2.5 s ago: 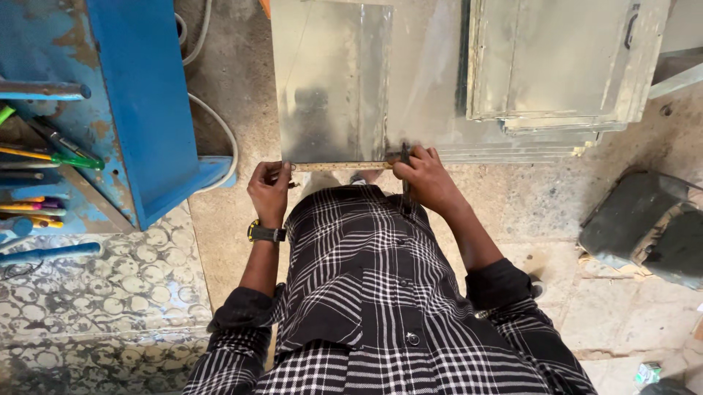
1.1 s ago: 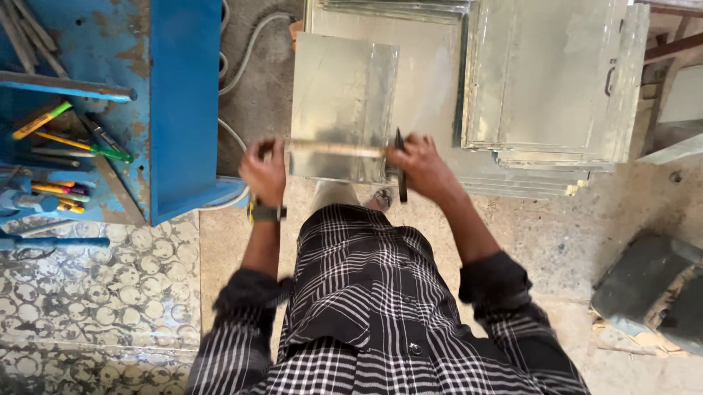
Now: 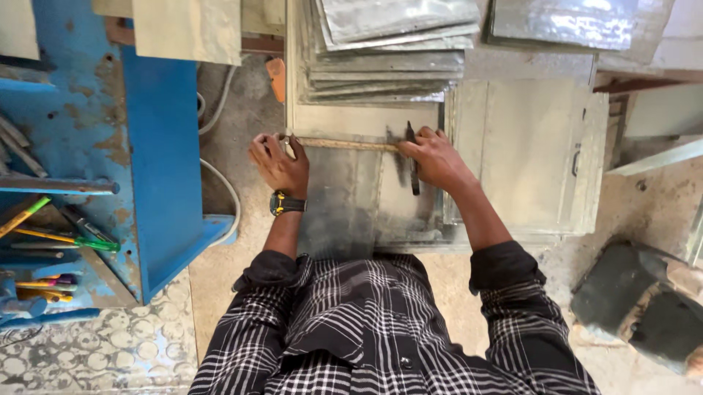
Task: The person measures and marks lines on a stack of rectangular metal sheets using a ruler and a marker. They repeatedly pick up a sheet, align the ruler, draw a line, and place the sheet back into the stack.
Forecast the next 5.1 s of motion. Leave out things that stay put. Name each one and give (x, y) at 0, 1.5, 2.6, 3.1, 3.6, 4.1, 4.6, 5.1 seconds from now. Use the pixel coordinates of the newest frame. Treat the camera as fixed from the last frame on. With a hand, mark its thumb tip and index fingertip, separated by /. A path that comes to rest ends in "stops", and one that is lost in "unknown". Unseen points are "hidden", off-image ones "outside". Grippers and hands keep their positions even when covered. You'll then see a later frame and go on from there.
black marker: (413, 159) (432, 136) (421, 142) (421, 140) (419, 142) (418, 142) (418, 141) (427, 139)
left hand: (290, 139)/(281, 139) (408, 176)/(394, 145) stops
right hand: (419, 163)/(401, 148) (403, 141)/(405, 133) (397, 149)/(397, 138) (397, 144)/(398, 134) (397, 145)/(397, 134) (395, 150)/(396, 139) (395, 149)/(395, 139) (403, 133)/(405, 123)

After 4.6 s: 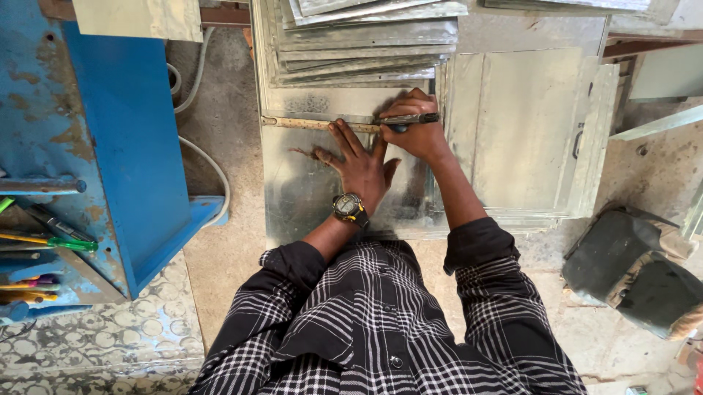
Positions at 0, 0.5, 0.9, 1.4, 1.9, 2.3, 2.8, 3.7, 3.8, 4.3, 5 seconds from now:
small tape measure: (332, 125) (331, 125) (340, 123) (339, 117) (408, 149) (394, 157) (388, 177) (403, 182) (408, 185) (423, 192) (425, 180)
black marker: (408, 118) (417, 117) (414, 139) (405, 131) (424, 162) (410, 167) (399, 196) (414, 203) (420, 206) (439, 208) (441, 198)
rectangular metal sheet: (322, 180) (322, 180) (322, 180) (322, 180) (312, 161) (203, 128) outside stops
rectangular metal sheet with corner marks: (371, 2) (371, 2) (371, 2) (371, 2) (371, 2) (371, 2) (371, 2) outside outside (330, 12) (344, 50)
left hand: (398, 159)/(382, 124) (398, 160)/(384, 123) (396, 158)/(383, 119) (378, 140)/(364, 106) (263, 176)/(258, 182) (140, 158)/(150, 166) outside (377, 17)/outside (361, 33)/outside (335, 48)/(335, 28) (300, 41)/(234, 38)
right hand: (383, 128)/(383, 117) (391, 111)/(393, 99) (404, 140)/(401, 121) (393, 127)/(395, 111) (403, 153)/(418, 142) (387, 157)/(403, 147) (382, 181)/(399, 174) (394, 185)/(412, 181) (402, 189)/(420, 185) (416, 196)/(435, 190) (417, 183)/(437, 177)

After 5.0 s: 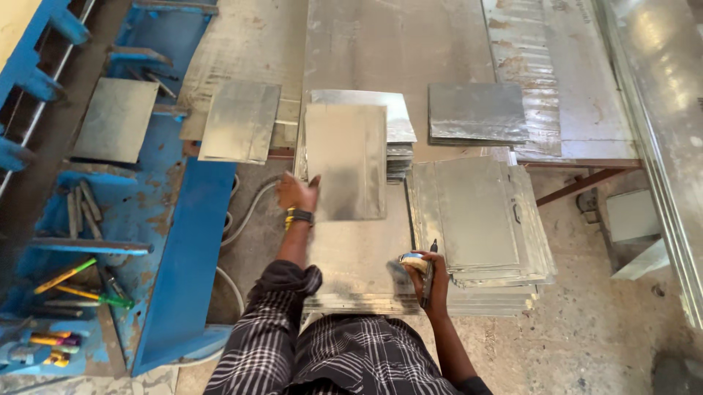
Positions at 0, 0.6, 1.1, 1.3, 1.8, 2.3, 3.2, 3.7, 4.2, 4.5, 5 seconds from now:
small tape measure: (413, 261) (409, 266) (424, 282) (433, 283) (393, 268) (388, 270) (388, 263) (402, 262) (385, 258) (375, 255) (395, 265)
black marker: (428, 276) (426, 281) (440, 298) (448, 300) (407, 288) (402, 290) (401, 279) (416, 278) (398, 273) (391, 269) (408, 284)
rectangular metal sheet with corner marks: (346, 161) (355, 186) (364, 163) (377, 170) (377, 170) (377, 170) (377, 170) (372, 162) (362, 155) (364, 163) (367, 138)
rectangular metal sheet: hidden hidden hidden (342, 176) (314, 276) (327, 289) (326, 259) stops
left hand: (323, 171)/(284, 170) (335, 191)/(311, 190) (328, 164)/(311, 164) (314, 172)/(310, 174) (279, 276)/(277, 285) (293, 289)/(288, 282) (315, 232)/(299, 221) (340, 158)/(339, 163) (341, 213)/(338, 211) (356, 225)/(365, 197) (354, 174)/(359, 162)
right hand: (407, 265)/(422, 257) (403, 270)/(418, 263) (418, 287)/(433, 279) (426, 287)/(442, 282) (386, 271)/(403, 264) (381, 274)/(397, 267) (380, 267)/(395, 260) (396, 264)/(413, 259) (378, 262)/(393, 254) (369, 261)/(385, 252) (387, 269)/(404, 262)

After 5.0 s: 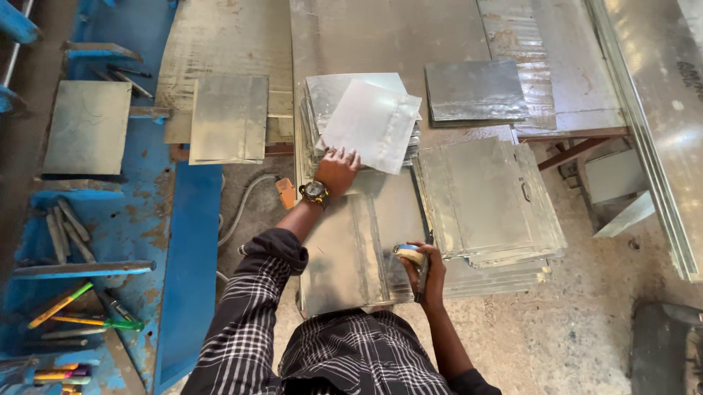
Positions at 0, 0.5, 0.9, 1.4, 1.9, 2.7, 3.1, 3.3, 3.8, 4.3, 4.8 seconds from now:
small tape measure: (409, 252) (375, 251) (337, 219) (341, 206) (341, 209) (341, 210) (341, 210) (341, 210) (343, 247) (360, 306) (361, 309)
black marker: (424, 270) (385, 268) (383, 243) (391, 215) (391, 217) (396, 214) (394, 214) (394, 214) (403, 252) (413, 301) (421, 312)
left hand: (357, 164)/(360, 151) (367, 246)/(365, 252) (293, 206)/(294, 213) (300, 197)/(293, 206) (300, 203)/(291, 212) (299, 213)/(292, 221) (297, 214)/(292, 222) (297, 215)/(291, 223) (291, 259)/(285, 260) (311, 316)/(306, 318) (315, 313)/(309, 316)
right hand: (401, 257)/(418, 249) (367, 258)/(378, 249) (376, 235)/(364, 232) (390, 209)/(376, 204) (390, 210)/(374, 205) (396, 205)/(380, 201) (394, 205)/(380, 202) (393, 205)/(381, 202) (403, 245)/(389, 240) (412, 303)/(399, 296) (416, 303)/(404, 299)

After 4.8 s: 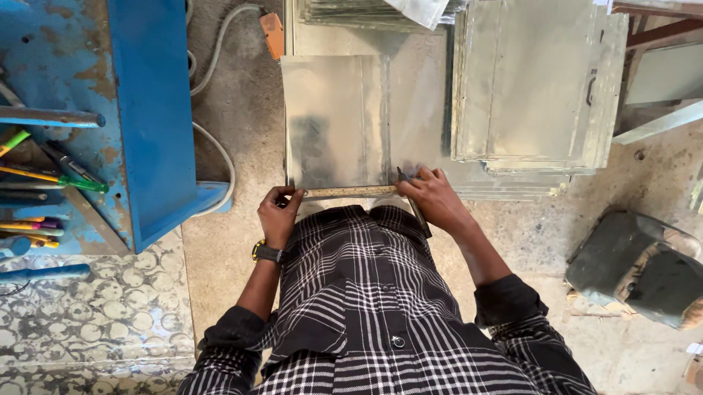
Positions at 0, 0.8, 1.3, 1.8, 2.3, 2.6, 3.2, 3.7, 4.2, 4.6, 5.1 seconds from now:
small tape measure: (351, 192) (397, 127) (604, 152) (584, 203) (570, 189) (570, 143) (496, 96) (349, 86) (331, 55) (341, 64) (338, 65)
black marker: (414, 203) (456, 179) (581, 224) (582, 249) (570, 237) (556, 216) (515, 174) (417, 115) (396, 77) (408, 81) (407, 81)
rectangular metal sheet with corner marks: (421, 10) (421, 10) (421, 10) (421, 10) (421, 10) outside outside (325, 121) (330, 125) stops
rectangular metal sheet: (338, 124) (341, 130) outside outside outside stops
left hand: (301, 190)/(294, 191) (316, 184)/(313, 176) outside outside outside outside (310, 32)/(311, 38) (289, 165)/(279, 169) (269, 46)/(256, 43) (282, 56)/(276, 60) (282, 59)/(275, 69)
right hand: (411, 193)/(399, 188) (451, 167)/(452, 163) (583, 196)/(601, 205) (562, 225)/(571, 229) (548, 219)/(550, 236) (558, 188)/(571, 197) (505, 146)/(521, 148) (421, 105)/(400, 90) (399, 66)/(387, 60) (412, 74)/(398, 66) (407, 71)/(398, 66)

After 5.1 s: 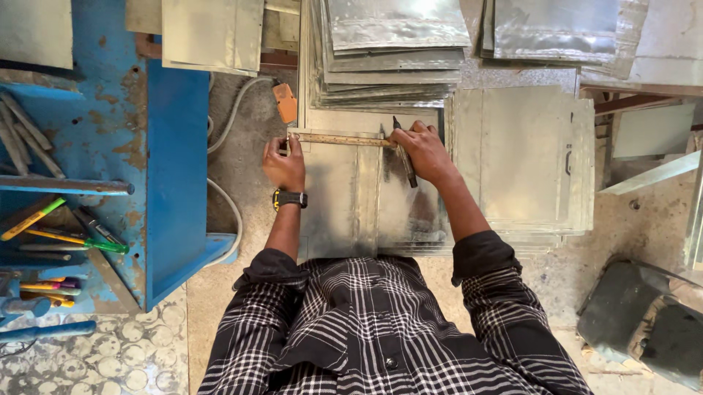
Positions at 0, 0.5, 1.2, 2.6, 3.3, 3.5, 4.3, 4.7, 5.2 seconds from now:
black marker: (404, 153) (405, 149) (401, 150) (410, 119) (410, 123) (409, 124) (410, 127) (410, 129) (415, 124)
left hand: (293, 134)/(287, 142) (295, 125)/(290, 130) (389, 173)/(383, 138) (393, 175)/(385, 141) stops
right hand: (404, 144)/(396, 140) (407, 141)/(396, 138) (400, 149)/(391, 138) (390, 137)/(391, 129) (392, 138)/(392, 129) (391, 140)/(392, 131) (393, 140)/(396, 130) (392, 143)/(395, 133) (397, 131)/(400, 123)

